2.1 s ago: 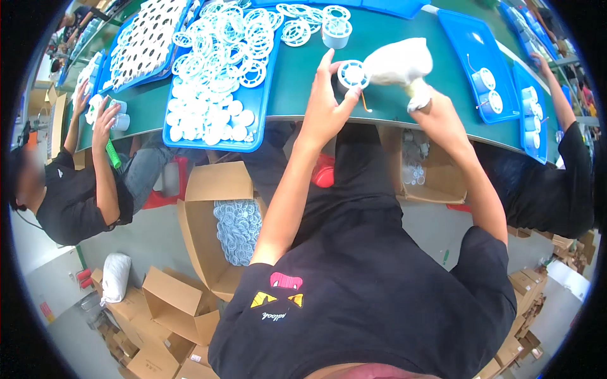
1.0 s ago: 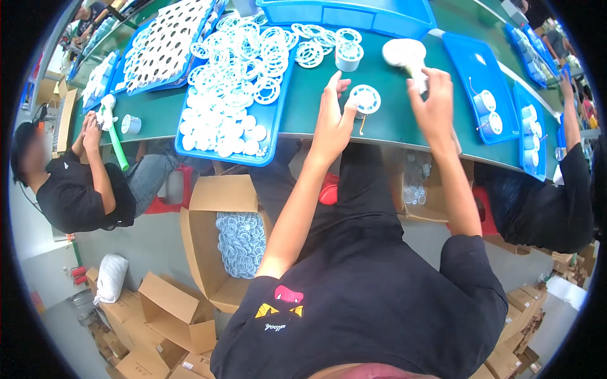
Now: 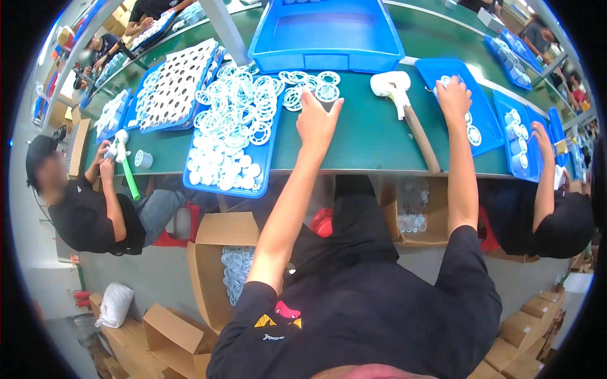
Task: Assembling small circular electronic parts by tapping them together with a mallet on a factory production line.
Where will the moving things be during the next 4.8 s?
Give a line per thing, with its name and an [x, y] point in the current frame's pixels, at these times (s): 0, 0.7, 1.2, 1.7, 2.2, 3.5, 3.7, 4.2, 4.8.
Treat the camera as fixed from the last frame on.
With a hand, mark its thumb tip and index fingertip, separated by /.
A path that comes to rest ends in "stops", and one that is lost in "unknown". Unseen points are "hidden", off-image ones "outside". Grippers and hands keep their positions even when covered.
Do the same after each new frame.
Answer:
pale blue cylindrical motor housing: [326, 96] [330, 133] [339, 137] [347, 141] [347, 143] [340, 142] stops
white spoked plastic ring: hidden hidden hidden hidden hidden [292, 101] [292, 101] [297, 98] [346, 130]
left hand: [341, 101]/[305, 87] [345, 140]/[325, 122] [356, 147]/[328, 119] [359, 154]/[346, 124] [361, 156]/[345, 125] [352, 150]/[334, 127] [352, 151]/[333, 126] [355, 154]/[337, 130] [353, 160]/[340, 133]
right hand: [438, 82]/[454, 77] [329, 126]/[332, 122] [344, 100]/[344, 104] [338, 100]/[341, 92] [256, 173]/[247, 166] [343, 132]/[340, 124] [327, 101]/[324, 95] [301, 103]/[305, 94] [348, 143]/[348, 120]

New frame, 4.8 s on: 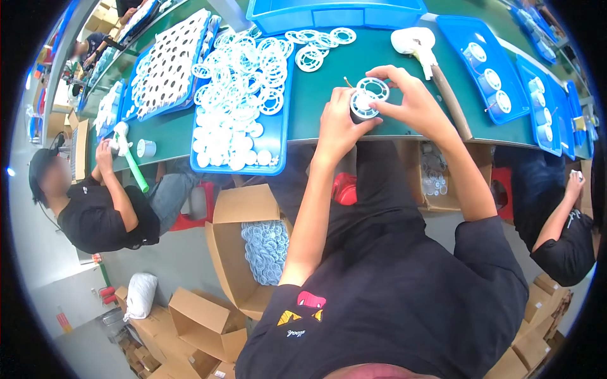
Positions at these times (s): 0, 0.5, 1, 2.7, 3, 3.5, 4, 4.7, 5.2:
mallet with white wrapped head: [433, 68] [433, 68] [433, 68] [439, 105] [431, 103] [414, 99] [420, 93] [411, 85] [416, 118]
white spoked plastic ring: [372, 90] [365, 102] [367, 103] [367, 103] [368, 102] [369, 99] stops
left hand: [378, 123]/[361, 93] [372, 119]/[359, 91] [372, 119]/[361, 93] [380, 121]/[363, 87] [379, 118]/[353, 80] [372, 110]/[341, 75] [379, 109]/[346, 74] [379, 111]/[346, 73] [384, 112]/[351, 78]
right hand: [373, 105]/[370, 80] [370, 119]/[364, 86] [369, 118]/[364, 91] [425, 121]/[426, 105] [422, 118]/[422, 102] [414, 110]/[414, 94] [416, 107]/[415, 91] [407, 101]/[405, 85] [411, 130]/[414, 116]

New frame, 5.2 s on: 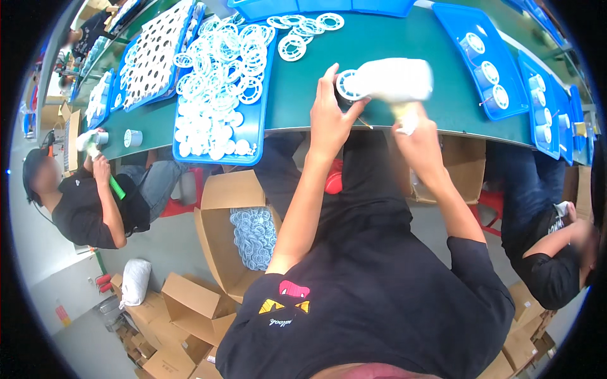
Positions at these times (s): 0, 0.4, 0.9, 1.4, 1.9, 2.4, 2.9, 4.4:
mallet with white wrapped head: [403, 109] [415, 64] [414, 70] stops
pale blue cylindrical motor housing: [349, 86] [350, 84] [352, 90] [355, 90] [361, 89] [473, 77] [488, 79] [496, 92]
small white round cap: [350, 84] [350, 81] [352, 88] [356, 88] [362, 87] hidden hidden hidden
white spoked plastic ring: [350, 84] [353, 80] [352, 88] [357, 87] [361, 86] [475, 72] [495, 78] [500, 91]
large blue plastic bin: [322, 6] [322, 6] [322, 6] [322, 6] [322, 6] [322, 6] [322, 6] outside
left hand: [369, 101]/[335, 66] [354, 101]/[336, 68] [366, 105]/[344, 76] [370, 106]/[344, 74] [357, 96]/[350, 72] [357, 113]/[356, 102] [359, 113]/[359, 102] outside
right hand: [396, 121]/[400, 106] [415, 76]/[419, 61] [378, 117]/[381, 102] [379, 123]/[380, 113] [368, 110]/[388, 72] [469, 74]/[479, 68] [480, 78]/[497, 75] outside

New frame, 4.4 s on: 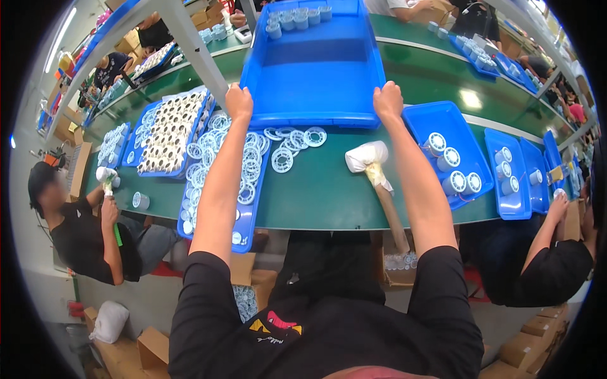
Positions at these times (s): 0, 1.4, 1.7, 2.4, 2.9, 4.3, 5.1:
large blue plastic bin: [312, 64] [311, 79] stops
bunch of four wired motor housings: hidden hidden hidden hidden [312, 90] [339, 92] [341, 93]
left hand: [245, 86]/[240, 85] [270, 83]/[262, 75] [277, 93]/[263, 82] [273, 90]/[264, 91] [279, 96]/[269, 87] [278, 100]/[278, 98] [288, 90]/[289, 89]
right hand: [377, 88]/[386, 89] [350, 87]/[352, 79] [325, 105]/[320, 92] [315, 111]/[302, 112] [318, 97]/[310, 90] [345, 101]/[336, 89] [345, 97]/[341, 89]

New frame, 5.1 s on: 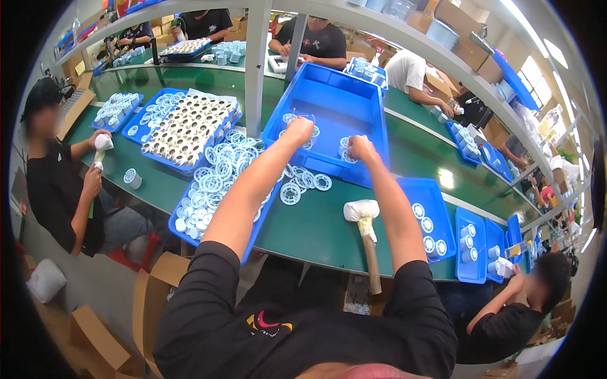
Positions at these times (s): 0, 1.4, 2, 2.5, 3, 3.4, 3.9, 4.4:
mallet with white wrapped head: [367, 237] [367, 237] [366, 231] [373, 221] [377, 221] stops
bunch of four wired motor housings: [349, 150] [329, 224] [334, 224] [334, 224] [334, 224] [334, 224] [334, 224] [336, 210]
small bunch of wired motor housings: [304, 135] [300, 212] [326, 268] [315, 248] [317, 227] [308, 224] stops
left hand: [305, 131]/[305, 131] [291, 193]/[305, 178] [288, 249]/[305, 238] [276, 250]/[285, 235] [289, 242]/[295, 223] [298, 243]/[302, 229] [290, 237]/[287, 227] [288, 243]/[274, 218]
right hand: [351, 154]/[349, 146] [329, 222]/[327, 212] [362, 230]/[371, 223] [370, 223]/[376, 217] [375, 224]/[381, 219] [375, 225]/[381, 221] [321, 256]/[357, 232] [323, 230]/[354, 211]

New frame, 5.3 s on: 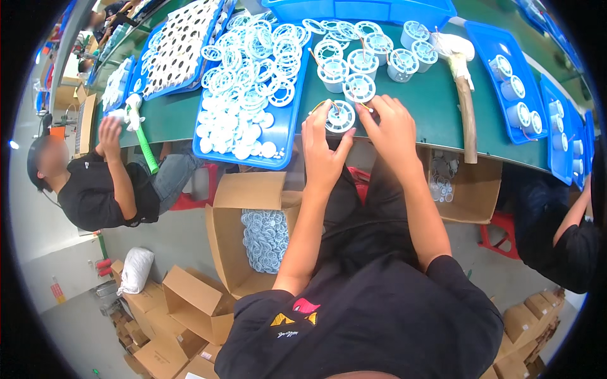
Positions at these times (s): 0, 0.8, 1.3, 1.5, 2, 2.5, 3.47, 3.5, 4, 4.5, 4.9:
pale blue cylindrical motor housing: [339, 118] [349, 107] [350, 103] [341, 112] [358, 105] [355, 106] [356, 131] [357, 131] [361, 114] [360, 107] [355, 115]
small white round cap: hidden hidden hidden hidden hidden [359, 85] [355, 124] [356, 124] [361, 110] [360, 102] [355, 111]
white spoked plastic ring: hidden hidden hidden hidden hidden hidden hidden hidden [277, 31] [285, 34] [359, 52]
left hand: [353, 131]/[328, 102] [351, 127]/[336, 97] [366, 116]/[335, 93] [361, 123]/[338, 99] [371, 117]/[336, 95] [370, 117]/[339, 97] [370, 135]/[343, 115] [373, 138]/[346, 116] [372, 128]/[342, 101] [373, 119]/[342, 98] [367, 128]/[340, 102]
right hand: [360, 109]/[370, 113] [346, 123]/[354, 91] [347, 120]/[356, 92] [326, 113]/[323, 100] [270, 113]/[267, 106] [360, 79]/[354, 71] [359, 117]/[349, 107] [362, 120]/[352, 109] [368, 99]/[368, 89] [287, 54]/[280, 47] [367, 60]/[362, 50]

